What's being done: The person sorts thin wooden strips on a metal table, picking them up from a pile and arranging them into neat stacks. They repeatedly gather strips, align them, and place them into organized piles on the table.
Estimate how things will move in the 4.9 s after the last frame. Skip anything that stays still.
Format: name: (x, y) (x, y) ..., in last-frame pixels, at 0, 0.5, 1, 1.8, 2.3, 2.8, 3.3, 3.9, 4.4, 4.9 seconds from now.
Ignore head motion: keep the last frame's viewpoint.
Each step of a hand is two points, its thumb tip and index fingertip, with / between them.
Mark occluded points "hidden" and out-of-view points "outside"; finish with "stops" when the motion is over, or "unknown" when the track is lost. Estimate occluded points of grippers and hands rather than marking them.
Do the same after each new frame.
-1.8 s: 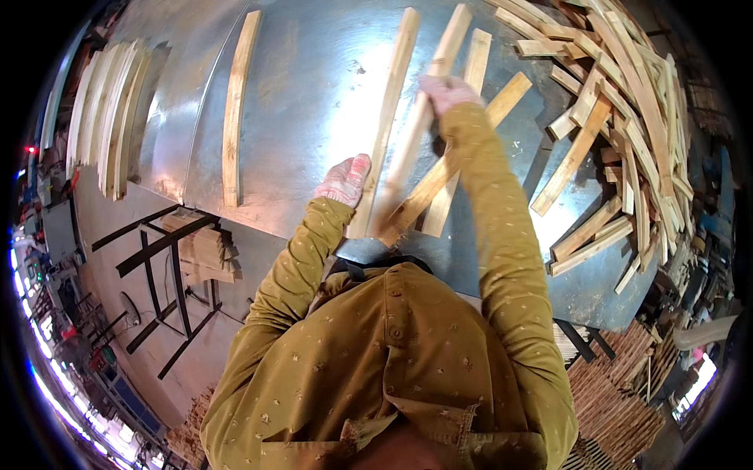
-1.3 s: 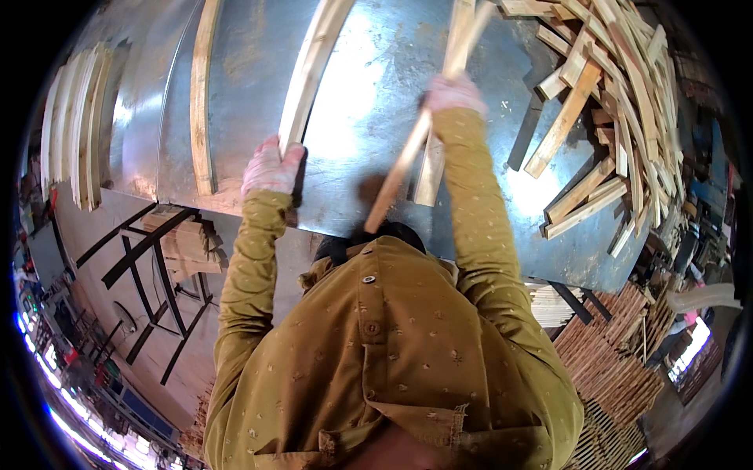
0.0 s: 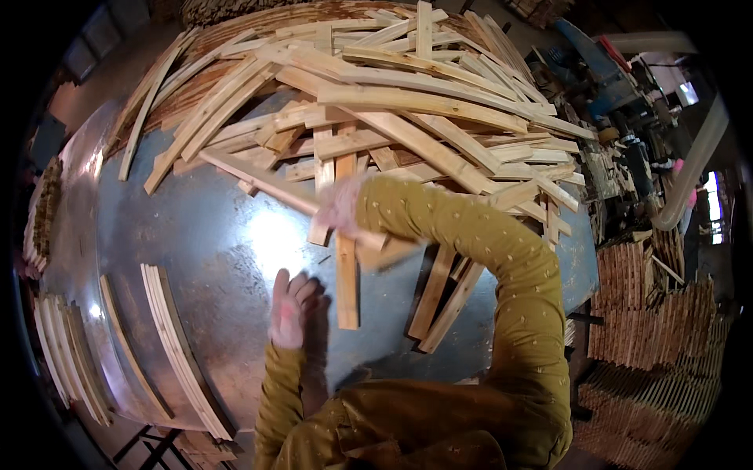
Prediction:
light wooden strip: (294, 197) (210, 265) (177, 328) (177, 340) stops
pale narrow wooden strip: hidden hidden (389, 135) (227, 297) (203, 316) (183, 333) (183, 343) stops
light wooden strip: hidden hidden hidden (374, 113) (263, 279) (186, 327) (187, 342) stops
yellowish wooden strip: hidden hidden hidden hidden hidden (368, 106) (281, 251) (195, 331) stops
pale wooden strip: hidden hidden hidden hidden hidden hidden hidden (361, 108) (271, 265) (197, 326)
tan curved wooden strip: hidden hidden hidden hidden hidden hidden hidden (369, 96) (250, 252) (272, 292)
left hand: (285, 303)/(284, 273) (240, 331)/(231, 328) (213, 358)/(177, 359) (259, 347)/(253, 342) (267, 346)/(258, 318) (213, 366)/(191, 357) (282, 349)/(295, 308) (217, 381)/(189, 380) (291, 315)/(299, 302) (225, 386)/(205, 380)
right hand: (327, 219)/(336, 202) (407, 126)/(410, 85) (438, 161)/(433, 114) (409, 139)/(410, 114) (210, 226)/(217, 223) (418, 158)/(416, 116) (248, 207)/(248, 209) (427, 158)/(433, 110) (290, 279)/(298, 270) (282, 312)/(289, 312)

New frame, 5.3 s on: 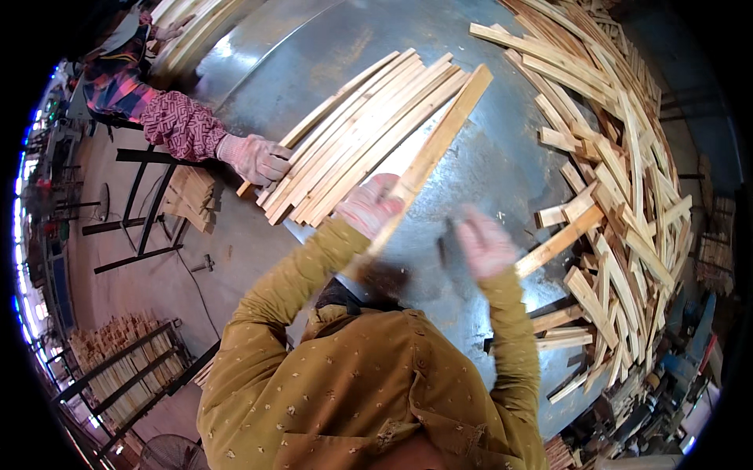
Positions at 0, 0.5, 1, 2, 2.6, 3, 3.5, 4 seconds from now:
tan curved wooden strip: (431, 155) (310, 32) (291, 19) hidden hidden hidden hidden hidden
pale wooden strip: hidden hidden (602, 238) (497, 195) (428, 164) (394, 148) hidden hidden
brown-streaked wooden strip: hidden hidden (608, 259) (511, 206) (500, 222) (451, 232) (395, 166) hidden
bundle of wooden strips: hidden hidden hidden hidden (368, 129) (368, 129) (373, 141) (403, 148)
left hand: (398, 204)/(392, 180) (263, 88)/(263, 63) (250, 47)/(253, 42) (445, 224)/(459, 238) (408, 212)/(395, 186) (363, 199)/(334, 158) (317, 144)/(291, 133) (380, 145)/(375, 118)
right hand: (464, 228)/(470, 209) (604, 235)/(621, 210) (526, 239)/(532, 214) (435, 263)/(422, 266) (491, 211)/(501, 208) (431, 244)/(436, 237) (434, 124)/(451, 126) (439, 129)/(463, 126)

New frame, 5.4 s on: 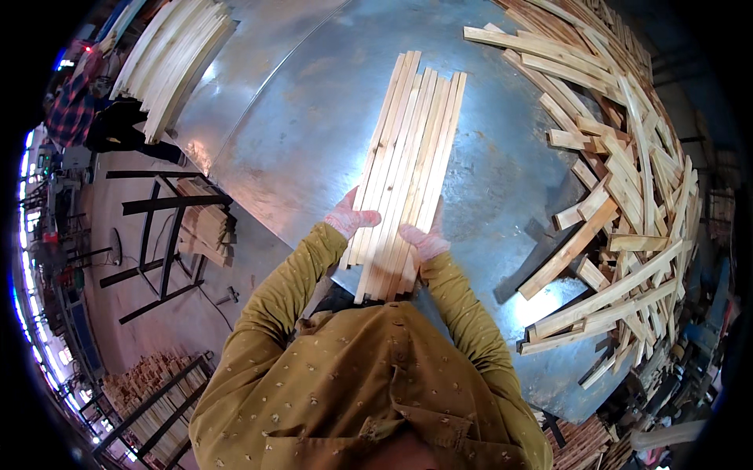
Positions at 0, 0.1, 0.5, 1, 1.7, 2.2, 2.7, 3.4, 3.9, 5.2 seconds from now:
bundle of wooden strips: (406, 176) (399, 175) (323, 144) (211, 103) (204, 109) (205, 102) (205, 102) (205, 102) (207, 100) (195, 94)
pair of wooden strips: hidden hidden hidden hidden hidden (185, 88) (237, 86) (348, 59) (294, 16) hidden
left hand: (380, 217)/(369, 186) (370, 217)/(360, 186) (295, 183)/(300, 158) (188, 123)/(184, 119) (154, 171)/(176, 169) (146, 165)/(142, 159) (214, 158)/(231, 145) (214, 139)/(200, 120) (202, 131)/(185, 109) (205, 96)/(213, 91)
right hand: (402, 228)/(434, 199) (393, 229)/(427, 199) (321, 193)/(360, 163) (195, 149)/(231, 128) (241, 34)/(254, 35) (207, 52)/(231, 36) (243, 78)/(239, 89) (334, 50)/(361, 51) (281, 20)/(293, 17) (252, 99)/(288, 84)

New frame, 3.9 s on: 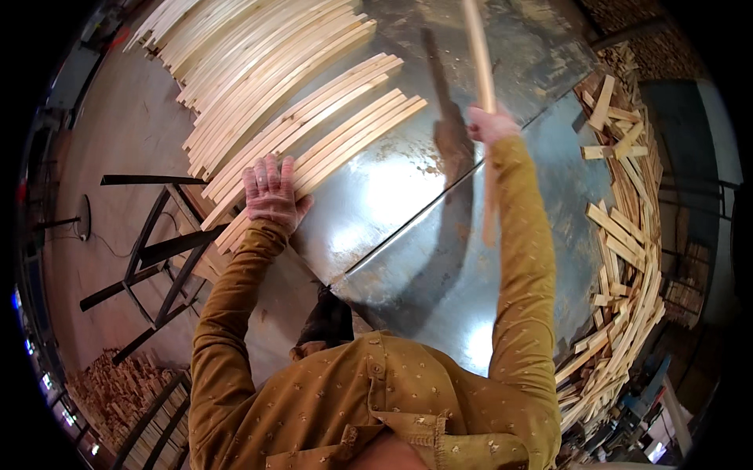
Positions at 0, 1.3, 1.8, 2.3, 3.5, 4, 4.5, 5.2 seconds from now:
bundle of wooden strips: (308, 143) (294, 127) (294, 127) (294, 127) (294, 127) (294, 127) (295, 119) hidden
pair of pinkish wooden strips: hidden (437, 212) (368, 194) (356, 204) (316, 155) (410, 210) hidden hidden
small bunch of wooden strips: hidden (339, 174) (336, 175) (342, 166) (253, 84) hidden hidden hidden
left hand: (307, 202)/(287, 158) (346, 169)/(350, 157) (322, 179)/(317, 162) (338, 182)/(327, 162) (246, 120)/(238, 93) (337, 190)/(325, 139) (253, 145)/(249, 116) (512, 370)/(512, 345)
right hand: (472, 108)/(478, 105) (414, 208)/(450, 200) (349, 192)/(380, 188) (339, 200)/(361, 191) (306, 151)/(331, 146) (404, 183)/(411, 186) (387, 215)/(411, 197) (590, 351)/(602, 351)

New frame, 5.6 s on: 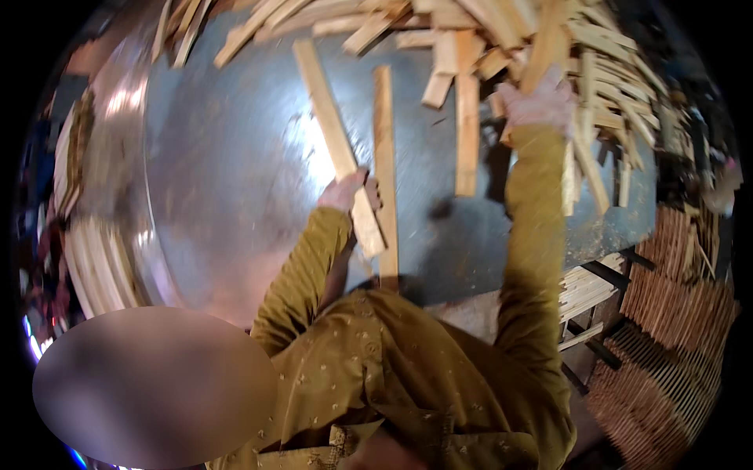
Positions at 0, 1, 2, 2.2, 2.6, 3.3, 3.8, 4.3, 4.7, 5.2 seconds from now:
pale wooden strip: (338, 147) (217, 204) hidden hidden hidden (221, 227) (221, 227) (221, 227) (211, 199) (215, 234)
reddish wooden strip: (386, 176) (363, 196) (605, 312) (580, 298) hidden hidden hidden hidden hidden hidden
wide pale wooden strip: (547, 47) (502, 102) hidden hidden hidden hidden hidden hidden hidden hidden
pale narrow wooden strip: hidden hidden hidden hidden hidden (500, 65) (321, 185) (186, 245) (205, 202) (207, 238)
wide wooden strip: hidden hidden hidden hidden hidden (572, 99) (394, 170) (366, 167) stops
pale flat wooden strip: hidden hidden hidden hidden hidden hidden (354, 138) (343, 167) stops
curved wooden strip: hidden hidden hidden hidden hidden hidden (264, 96) (264, 96) (264, 96) (260, 117)
left hand: (362, 176)/(368, 177) (246, 251)/(220, 243) (571, 288)/(587, 256) (564, 265)/(564, 235) (575, 279)/(584, 261) (529, 120)/(473, 84) (341, 225)/(344, 222) (206, 272)/(199, 269) (238, 264)/(219, 256) (211, 267)/(181, 247)
right hand: (497, 86)/(516, 73) (358, 265)/(359, 234) (574, 322)/(573, 318) (568, 311)/(568, 315) (570, 308)/(570, 308) (535, 143)/(553, 124) (408, 233)/(426, 206) (296, 242)/(299, 213) (248, 240)/(249, 218) (258, 171)/(288, 131)

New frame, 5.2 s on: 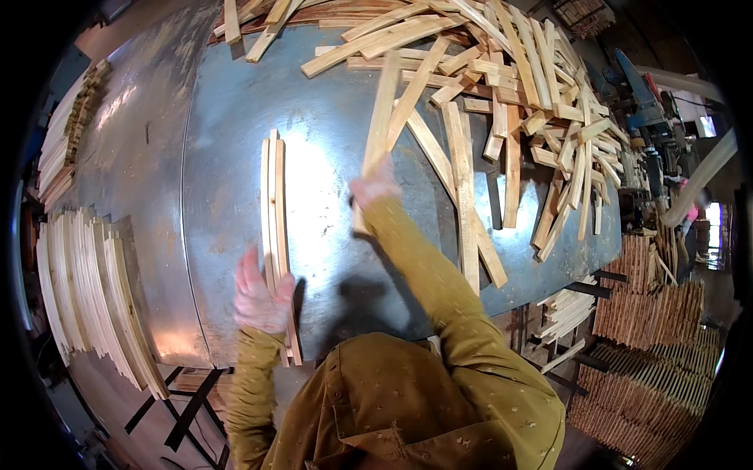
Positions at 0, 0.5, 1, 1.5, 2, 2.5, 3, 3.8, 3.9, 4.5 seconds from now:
wide wooden strip: (464, 194) (464, 194) (464, 194) (464, 194) (464, 194) (461, 199) (413, 207) (327, 236) (323, 237) (312, 265)
pale flat wooden strip: (451, 182) (451, 182) (451, 182) (451, 182) (451, 182) (438, 170) (395, 216) (202, 263) (199, 270) (211, 292)
curved wooden strip: (379, 135) (230, 181) (200, 242) (195, 273) stops
tan wooden strip: (414, 92) (414, 92) (420, 101) (294, 221) (291, 249) stops
pale wooden strip: hidden hidden hidden hidden (397, 199) (278, 22) hidden hidden hidden hidden
left hand: (298, 276)/(256, 246) (216, 269)/(192, 257) (241, 286)/(206, 275) (303, 288)/(258, 273) (410, 282)/(392, 266) (269, 46)/(237, 45) (405, 251)/(392, 238) (218, 330)/(204, 322) (218, 329)/(198, 322) (276, 315)/(235, 300)
right hand: (364, 186)/(398, 156) (394, 148)/(424, 125) (375, 145)/(417, 134) (346, 298)/(356, 274) (406, 261)/(416, 225) (446, 236)/(471, 208) (414, 213)/(400, 217) (326, 270)/(339, 245) (326, 267)/(336, 244) (313, 288)/(323, 250)

